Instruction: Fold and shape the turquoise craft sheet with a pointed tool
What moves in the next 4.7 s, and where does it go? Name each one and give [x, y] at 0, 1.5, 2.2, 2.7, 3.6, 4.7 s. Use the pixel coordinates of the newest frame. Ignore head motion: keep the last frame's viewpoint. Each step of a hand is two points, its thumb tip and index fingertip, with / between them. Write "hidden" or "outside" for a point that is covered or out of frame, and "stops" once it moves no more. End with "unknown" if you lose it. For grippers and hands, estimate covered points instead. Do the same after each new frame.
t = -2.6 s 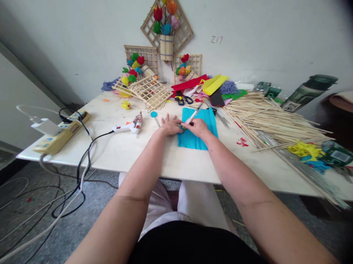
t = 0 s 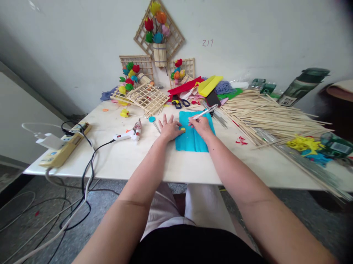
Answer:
white pen-like tool: [203, 113] [199, 121] [198, 123] [203, 121] [197, 123] [197, 123]
small yellow disc: [183, 130] [185, 124] [186, 126] [190, 123] [188, 130] [188, 130]
left hand: [184, 131]/[181, 127] [191, 126]/[184, 130] [188, 128]/[184, 131] [189, 134]/[185, 128] stops
right hand: [188, 118]/[188, 120] [191, 124]/[190, 119] [190, 126]/[188, 121] [193, 122]/[193, 118] [190, 130]/[189, 125] [190, 129]/[189, 125]

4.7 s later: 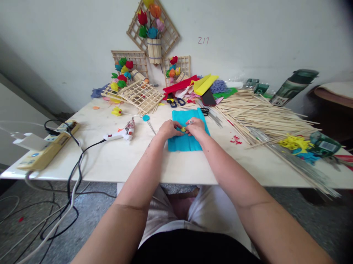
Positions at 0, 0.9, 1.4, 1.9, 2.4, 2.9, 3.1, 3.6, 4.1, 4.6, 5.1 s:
white pen-like tool: [192, 122] [191, 124] [198, 115] [194, 116] [195, 117] [196, 114] stops
left hand: [183, 134]/[181, 128] [185, 130]/[181, 129] [185, 130]/[181, 128] [186, 131]/[182, 128] [185, 129]/[181, 128] stops
right hand: [185, 129]/[185, 125] [185, 128]/[184, 123] [187, 115]/[186, 118] [184, 121]/[185, 124] stops

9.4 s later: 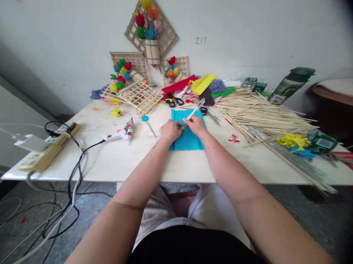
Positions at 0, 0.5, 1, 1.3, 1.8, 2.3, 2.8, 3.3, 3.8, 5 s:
white pen-like tool: [194, 112] [191, 112] [189, 114] stops
left hand: [184, 128]/[181, 127] [184, 127]/[179, 125] [182, 129]/[180, 128] [180, 134]/[181, 130] stops

